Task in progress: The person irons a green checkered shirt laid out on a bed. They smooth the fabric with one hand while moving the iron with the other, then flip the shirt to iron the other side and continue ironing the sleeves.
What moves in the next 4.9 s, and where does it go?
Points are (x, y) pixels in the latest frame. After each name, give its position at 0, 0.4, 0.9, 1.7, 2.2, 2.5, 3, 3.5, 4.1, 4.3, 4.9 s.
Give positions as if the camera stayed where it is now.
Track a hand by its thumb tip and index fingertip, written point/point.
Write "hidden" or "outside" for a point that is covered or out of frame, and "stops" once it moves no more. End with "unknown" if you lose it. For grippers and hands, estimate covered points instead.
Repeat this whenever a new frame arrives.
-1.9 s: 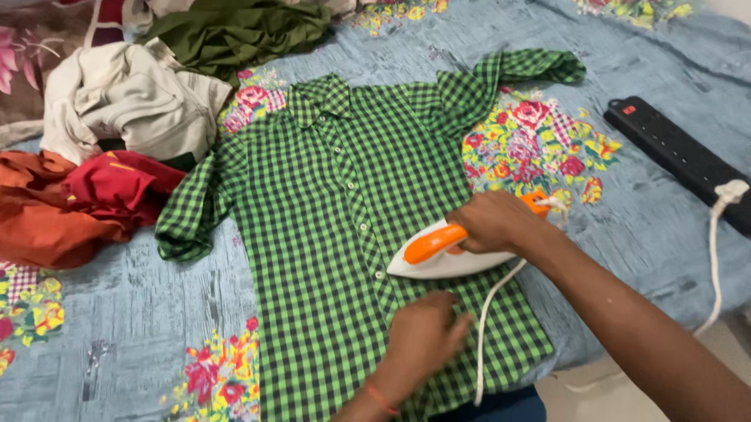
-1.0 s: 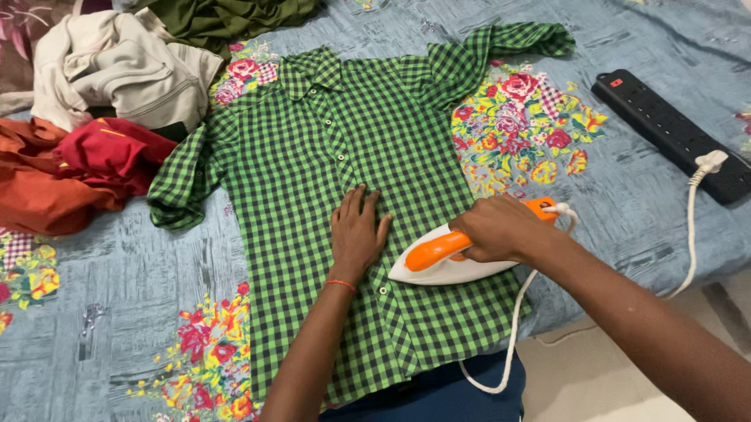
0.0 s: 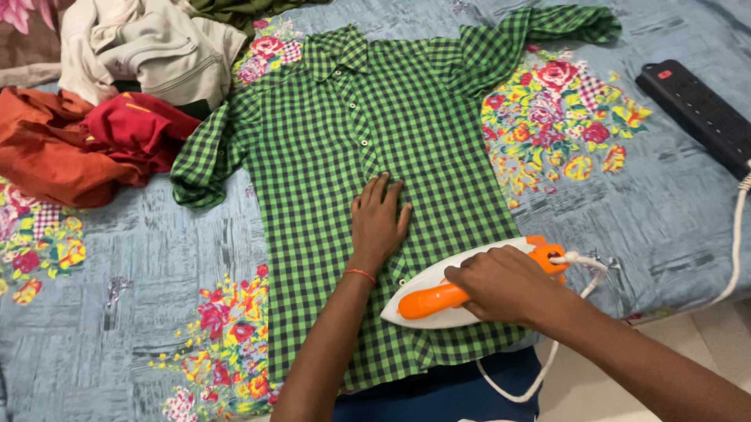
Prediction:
white and orange iron: (472, 288) (464, 305) (465, 316) (474, 304) (451, 255) (473, 239) (459, 237) (464, 227) (455, 199) (446, 192) (439, 176)
left hand: (408, 205)/(397, 181) (407, 208)/(396, 183) (406, 207)/(395, 182) (405, 209)/(395, 184) (399, 198)/(390, 172) (399, 198)/(390, 173) (394, 194)/(384, 170) (378, 177)/(371, 158) (372, 175)/(369, 163) (371, 176)/(367, 160) (354, 171)/(346, 140)
right hand: (467, 304)/(459, 281) (467, 323)/(458, 304) (467, 335)/(454, 317) (479, 320)/(460, 298) (442, 266)/(442, 244) (466, 245)/(463, 225) (446, 236)/(450, 219) (449, 224)/(458, 208) (441, 192)/(448, 181) (428, 194)/(438, 178) (430, 166)/(432, 156)

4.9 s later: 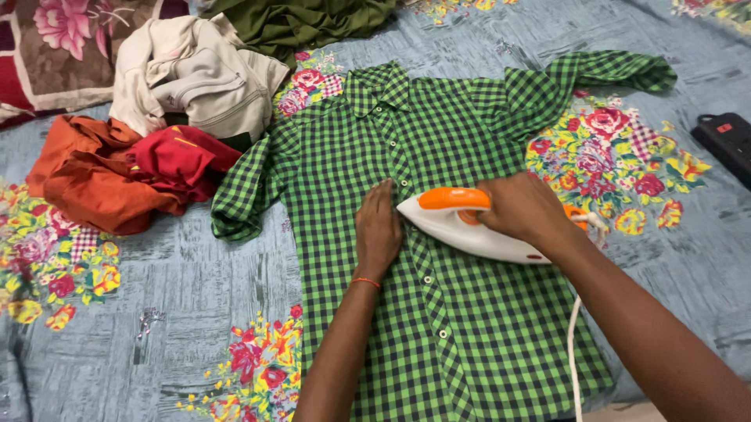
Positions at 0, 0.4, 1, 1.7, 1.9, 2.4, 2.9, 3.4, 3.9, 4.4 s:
white and orange iron: (487, 225) (473, 199) (463, 174) (447, 148) (441, 140) (459, 133) (454, 111) (402, 156) (363, 146) (358, 157)
left hand: (393, 211)/(387, 180) (403, 219)/(380, 176) (404, 218)/(382, 173) (366, 167)/(340, 141) (354, 166)/(323, 143) (354, 153)/(323, 136) (346, 128)/(315, 109) (328, 134)/(312, 106) (326, 143)/(305, 121) (317, 141)/(302, 119)
right hand: (478, 215)/(479, 203) (456, 190)/(467, 175) (450, 161)/(461, 148) (431, 127)/(451, 111) (428, 116)/(449, 101) (447, 106)/(470, 92) (444, 87)/(465, 74) (384, 129)/(403, 121) (350, 114)/(369, 105) (339, 131)/(358, 117)

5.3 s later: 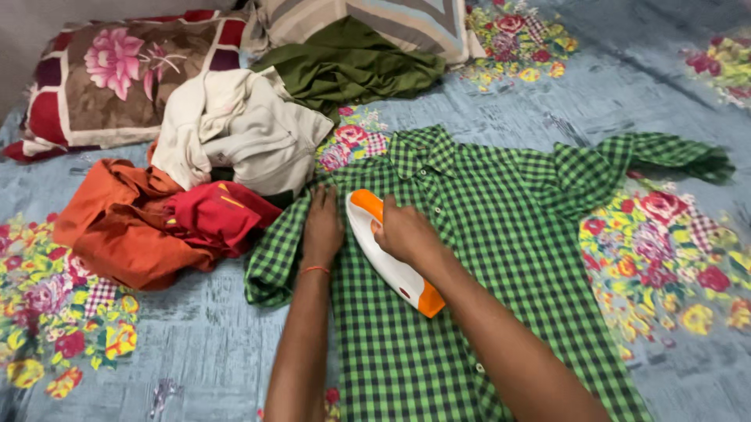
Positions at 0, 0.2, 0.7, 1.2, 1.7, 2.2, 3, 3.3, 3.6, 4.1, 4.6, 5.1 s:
white and orange iron: (394, 250) (396, 261) (390, 272) (379, 313) (384, 362) (425, 373) outside outside outside outside (546, 324) (492, 231)
left hand: (336, 212)/(333, 186) (330, 223)/(329, 201) (333, 234)/(329, 213) (323, 230)/(320, 206) (324, 229)/(322, 209) (345, 265)/(349, 244) (363, 295)/(364, 276) (372, 305)/(374, 283) (381, 316)/(383, 293) (377, 318)/(381, 291) (455, 277)/(455, 247) (453, 204)/(450, 182)
right hand: (376, 223)/(392, 210) (378, 237)/(394, 219) (372, 244)/(387, 223) (367, 295)/(378, 266) (374, 351)/(380, 318) (398, 338)/(419, 315) (412, 412)/(428, 380) outside/(411, 408) outside outside (527, 286)/(547, 277) (483, 200)/(504, 190)

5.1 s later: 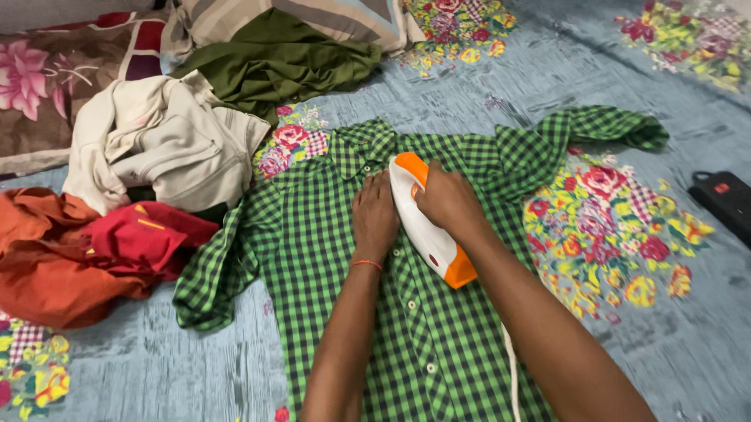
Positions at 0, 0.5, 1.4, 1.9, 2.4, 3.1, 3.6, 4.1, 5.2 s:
white and orange iron: (429, 219) (439, 198) (490, 184) (477, 229) (513, 295) (564, 282) (544, 301) (518, 313) (473, 244)
left hand: (391, 195)/(385, 173) (389, 192)/(384, 171) (398, 194)/(385, 171) (399, 198)/(386, 172) (447, 264)/(443, 232) (453, 258)/(442, 230) (432, 276)/(422, 248) (410, 283)/(401, 254) (444, 301)/(386, 247)
right hand: (416, 188)/(438, 176) (424, 166)/(443, 154) (481, 154)/(504, 141) (462, 200)/(481, 181) (500, 258)/(522, 244) (561, 251)/(582, 235) (531, 280)/(540, 249) (508, 303)/(512, 283) (456, 240)/(465, 217)

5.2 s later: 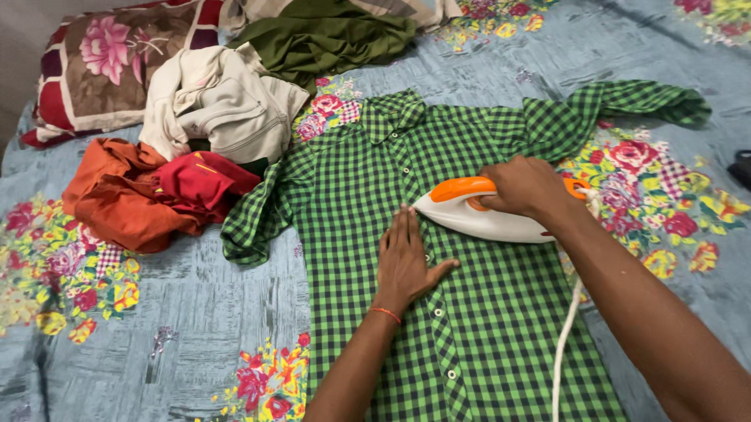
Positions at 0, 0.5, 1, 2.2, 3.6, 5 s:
white and orange iron: (493, 210) (499, 218) (503, 222) (520, 266) (526, 289) (542, 342)
left hand: (460, 263)/(409, 210) (460, 262)/(404, 214) (465, 293)/(412, 236) (466, 321)/(421, 246) (441, 298)/(428, 255) (441, 292)/(428, 257)
right hand: (476, 205)/(486, 185) (490, 218)/(503, 199) (491, 228)/(507, 207) (514, 273)/(521, 255) (523, 301)/(532, 284) (543, 355)/(552, 338)

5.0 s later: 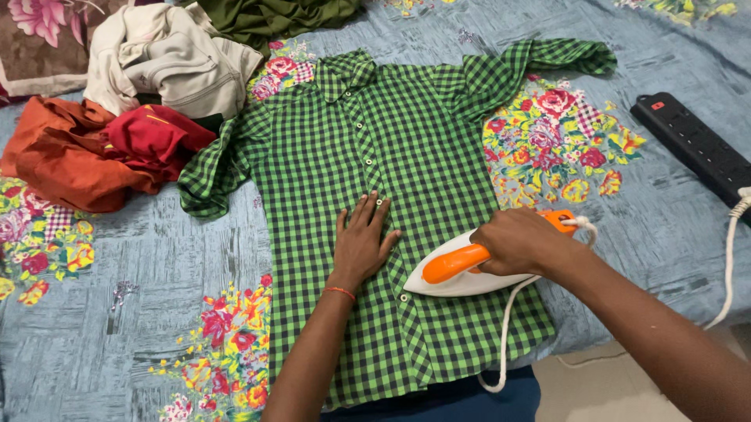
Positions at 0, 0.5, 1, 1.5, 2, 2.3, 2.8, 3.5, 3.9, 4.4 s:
white and orange iron: (481, 258) (490, 284) (493, 291) (494, 316) (497, 342) (489, 340) (370, 216) (348, 185) (344, 203) (336, 186)
left hand: (398, 230)/(386, 200) (404, 233)/(386, 200) (401, 233)/(385, 201) (400, 235)/(383, 202) (392, 235)/(377, 202) (353, 237)/(332, 206) (301, 208)/(293, 187) (291, 191)/(272, 166) stops
right hand: (481, 268)/(489, 255) (495, 290)/(494, 276) (494, 305)/(494, 289) (502, 333)/(500, 316) (518, 359)/(506, 350) (499, 359)/(485, 336) (343, 196)/(367, 180) (328, 156)/(337, 123) (323, 174)/(325, 140) (311, 163)/(320, 135)

